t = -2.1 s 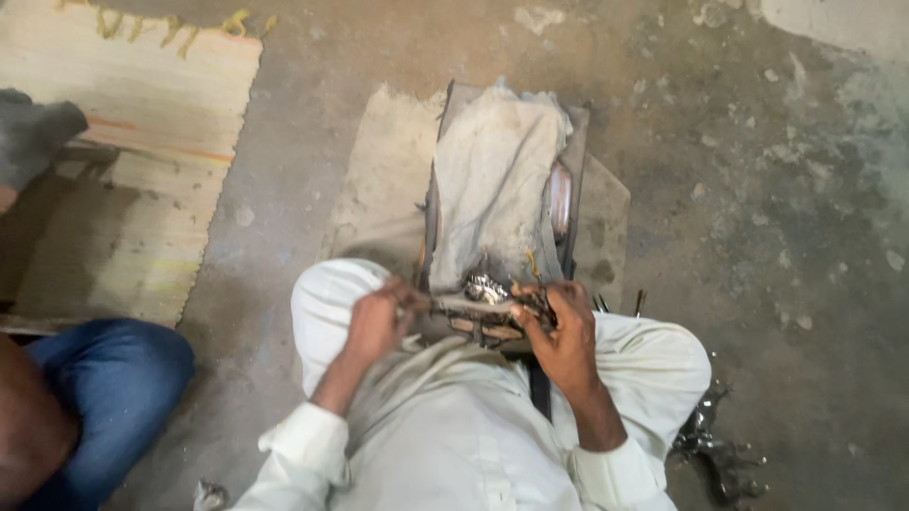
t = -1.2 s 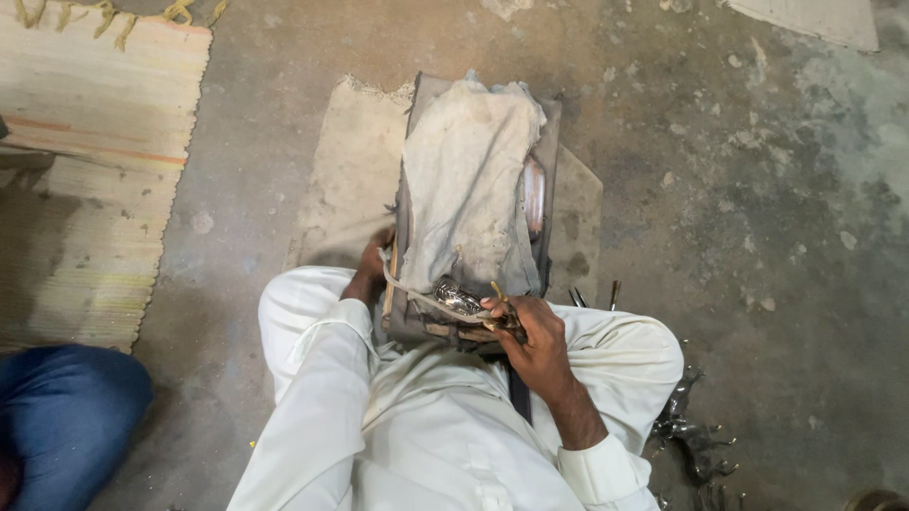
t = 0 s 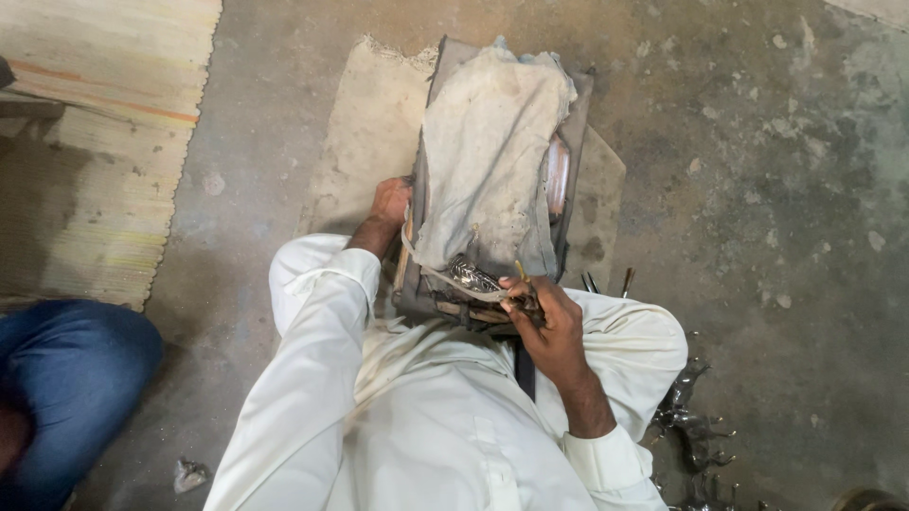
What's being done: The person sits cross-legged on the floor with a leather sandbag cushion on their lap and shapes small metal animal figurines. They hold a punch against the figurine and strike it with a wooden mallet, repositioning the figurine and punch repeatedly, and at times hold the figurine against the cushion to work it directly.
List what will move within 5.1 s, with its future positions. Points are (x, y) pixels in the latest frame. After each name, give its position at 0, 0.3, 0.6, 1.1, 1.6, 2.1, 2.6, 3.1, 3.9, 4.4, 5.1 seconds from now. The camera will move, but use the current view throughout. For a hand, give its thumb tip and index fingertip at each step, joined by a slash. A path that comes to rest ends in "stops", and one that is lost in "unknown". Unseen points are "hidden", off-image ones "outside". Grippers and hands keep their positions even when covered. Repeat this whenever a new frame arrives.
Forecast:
engraved metal deer figurine: (490, 284) (491, 283) (490, 282) (509, 295) stops
dark wooden mallet stick: (525, 372) (525, 372) (525, 372) (525, 372) (571, 316) (625, 269) (635, 244) (662, 234) (676, 234) (668, 236) (668, 233)
small punch with brown handle: (403, 182) (376, 198) (406, 266) (410, 223) (458, 221) (485, 248) (488, 259) stops
grey cord strap: (447, 281) (455, 282) (464, 284) (492, 294) stops
left hand: (436, 180)/(436, 177) (392, 189)/(386, 180) (432, 267)/(423, 251) (421, 238)/(418, 213) (475, 254)/(472, 221) (490, 269)/(490, 236) (498, 274)/(488, 259) (498, 274)/(490, 261) (497, 275)/(490, 259) (489, 269)/(488, 257) (489, 272)/(486, 260)
right hand: (507, 304)/(515, 293) (502, 314)/(518, 278) (500, 312)/(517, 278) (554, 319)/(557, 301) (575, 323)/(562, 309) (596, 275)/(603, 256) (633, 232)/(621, 202) (648, 225)/(632, 193) (657, 231)/(650, 207) (655, 230)/(639, 206) (649, 220)/(643, 194)

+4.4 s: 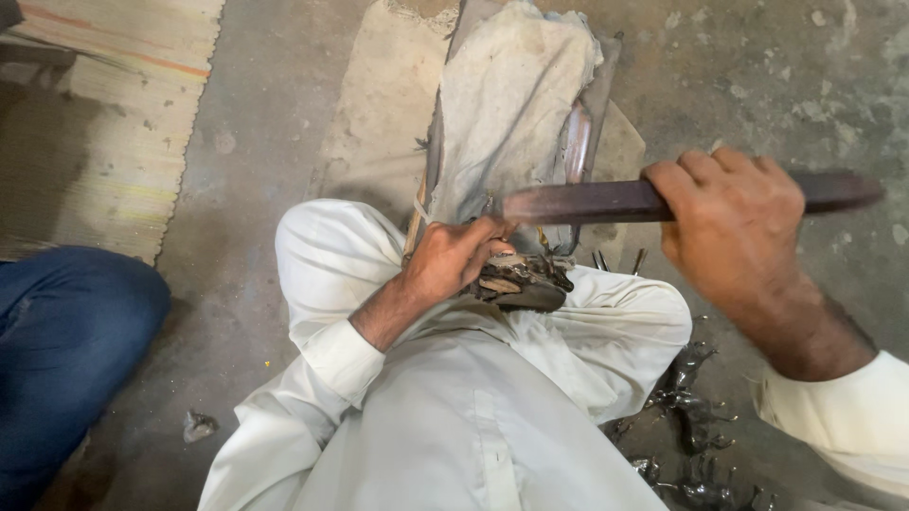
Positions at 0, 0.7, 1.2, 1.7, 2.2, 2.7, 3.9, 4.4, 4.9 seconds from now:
dark wooden mallet stick: (692, 197) (692, 193) (670, 193) (676, 193) (707, 182) (688, 199) (672, 201) (670, 190) (663, 192)
left hand: (499, 243)/(498, 230) (498, 246)/(496, 233) (486, 252)/(511, 222) (482, 253)/(508, 228) (480, 243)/(502, 228) (486, 248)/(509, 222) (498, 247)/(504, 225) stops
right hand: (672, 209)/(657, 182) (667, 198)/(663, 170) (666, 202)/(661, 171) (678, 209)/(674, 182) (678, 190)/(702, 171) (670, 209)/(656, 182) (667, 210)/(659, 181) (664, 203)/(653, 173) (656, 202)/(648, 171)

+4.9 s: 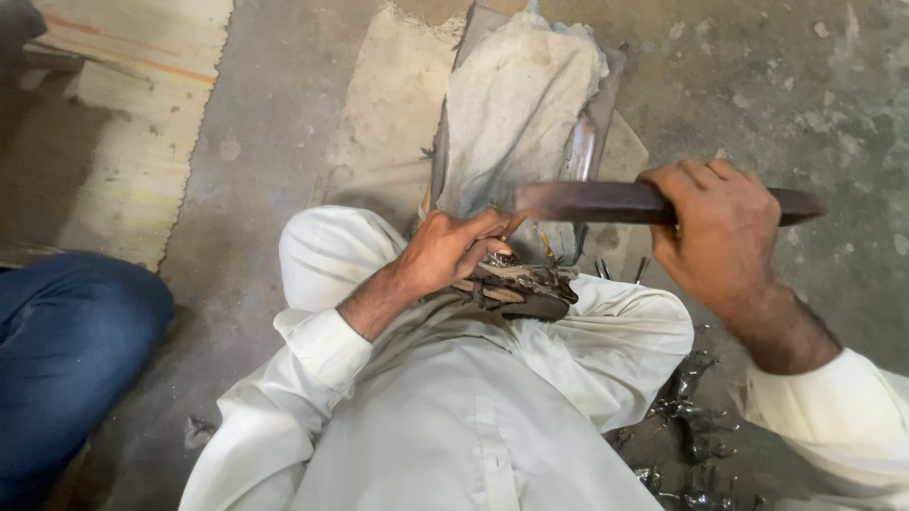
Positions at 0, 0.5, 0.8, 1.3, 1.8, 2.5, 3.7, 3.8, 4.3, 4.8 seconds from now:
dark wooden mallet stick: (668, 203) (672, 189) (665, 213) (666, 198) (661, 187) (657, 174) (665, 202) (660, 177) (648, 169) (647, 182)
small punch with brown handle: (510, 229) (517, 229) (512, 232) (509, 226) (513, 226) (504, 218) (505, 225) (506, 225) (492, 217) (492, 218)
left hand: (502, 247)/(506, 221) (497, 246)/(510, 224) (501, 251)/(502, 230) (505, 247)/(505, 221) (505, 247)/(507, 223) (500, 242)/(499, 215) (491, 242)/(503, 221) (493, 246)/(502, 223) (491, 241)/(490, 212) (483, 235)/(492, 212)
right hand: (659, 212)/(651, 180) (657, 208)/(666, 183) (658, 219)/(654, 196) (656, 207)/(650, 177) (656, 205)/(664, 181) (654, 198)/(654, 168) (652, 208)/(653, 181) (651, 204)/(659, 178) (627, 194)/(640, 168) (629, 194)/(628, 168)

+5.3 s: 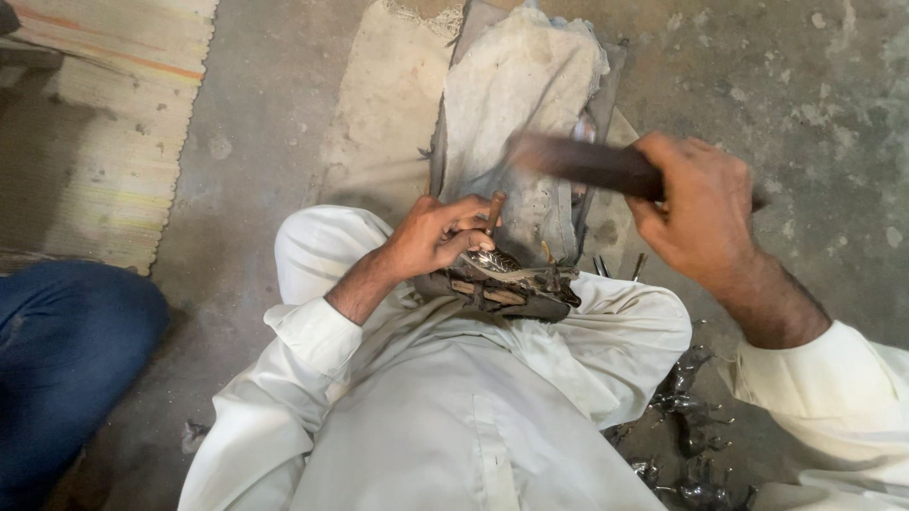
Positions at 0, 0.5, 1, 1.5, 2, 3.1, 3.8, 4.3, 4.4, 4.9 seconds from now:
dark wooden mallet stick: (636, 173) (640, 157) (651, 168) (646, 170) (645, 152) (632, 156) (617, 146) (642, 231) (619, 287) (533, 348)
small punch with brown handle: (493, 216) (482, 207) (486, 213) (486, 212) (479, 205) (475, 213) (477, 217) (392, 196) (380, 201) (406, 196)
grey cord strap: (501, 277) (501, 277) (501, 277) (501, 277) (501, 277) (501, 277) (501, 277) (501, 277) (501, 277) (479, 274)
left hand: (483, 236)/(494, 211) (480, 231)/(487, 207) (477, 229)/(487, 207) (479, 233)/(490, 212) (475, 227)/(486, 207) (469, 231)/(483, 215) (469, 232)/(478, 212) (413, 213)/(406, 195) (402, 218)/(394, 202) (440, 199)/(437, 173)
right hand: (635, 191)/(640, 167) (629, 179)/(622, 145) (633, 179)/(627, 151) (632, 177)/(625, 154) (629, 173)/(616, 136) (622, 173)/(609, 140) (623, 174)/(614, 139) (617, 251)/(628, 240) (600, 298)/(604, 284) (554, 298)/(560, 250)

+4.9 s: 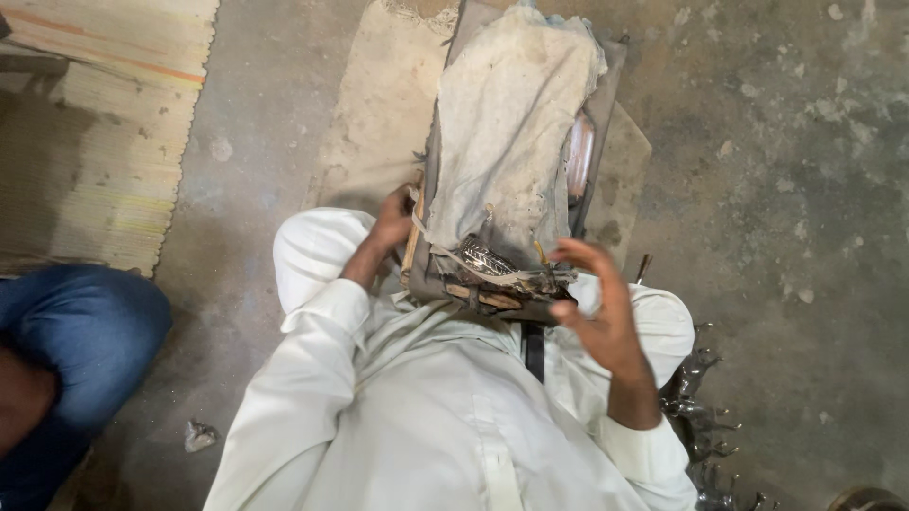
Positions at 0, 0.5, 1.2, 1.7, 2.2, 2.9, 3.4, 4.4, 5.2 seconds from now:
engraved metal deer figurine: (497, 267) (495, 272) (482, 288) (483, 297) (475, 308) (500, 176) (496, 183) (488, 217) (488, 217)
small punch with brown handle: (409, 196) (400, 148) hidden hidden hidden (444, 348) (417, 294) (374, 209) (338, 191)
grey cord strap: (480, 275) (454, 267) (482, 301) (482, 275) (507, 235) (491, 321) (476, 235) (459, 252) (438, 255)
left hand: (443, 199)/(440, 173) (420, 123)/(421, 137) (430, 301)/(431, 268) (445, 283)/(446, 273) (463, 197)/(453, 186) (445, 344)/(462, 324) (462, 217)/(430, 191) (380, 230)/(385, 210) (345, 196)/(348, 181)
right hand: (556, 300)/(563, 252) (509, 295)/(510, 280) (488, 337)/(490, 319) (476, 347)/(476, 324) (478, 374)/(471, 356) (475, 244)/(462, 224) (494, 263)/(517, 241) (544, 262)/(558, 271) (536, 264)/(546, 262)

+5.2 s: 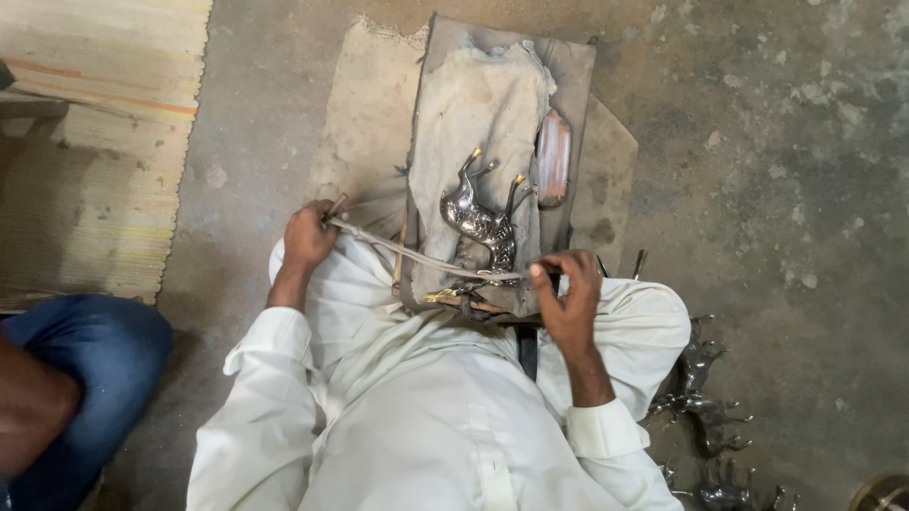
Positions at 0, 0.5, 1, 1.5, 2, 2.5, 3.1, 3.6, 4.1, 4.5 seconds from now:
small punch with brown handle: (334, 209) (334, 160) (331, 155) (350, 94) (323, 192) hidden hidden hidden hidden (355, 195)
grey cord strap: (433, 264) (419, 253) (418, 245) (414, 219) (421, 238) (450, 254) (444, 253) (447, 254) (446, 254) (449, 261)
left hand: (342, 213)/(344, 199) (349, 150)/(342, 151) (349, 156)/(334, 153) (375, 65)/(377, 59) (337, 208)/(354, 196) (443, 179)/(455, 165) (427, 175)/(420, 164) (422, 186)/(427, 194) (427, 189)/(425, 182) (373, 195)/(373, 174)
right hand: (532, 267)/(543, 264) (502, 278)/(523, 280) (500, 282)/(524, 283) (504, 278)/(528, 280) (507, 279)/(530, 280) (509, 275)/(533, 271) (507, 278)/(533, 272) (509, 277)/(534, 271) (505, 276)/(529, 270) (503, 281)/(525, 270)

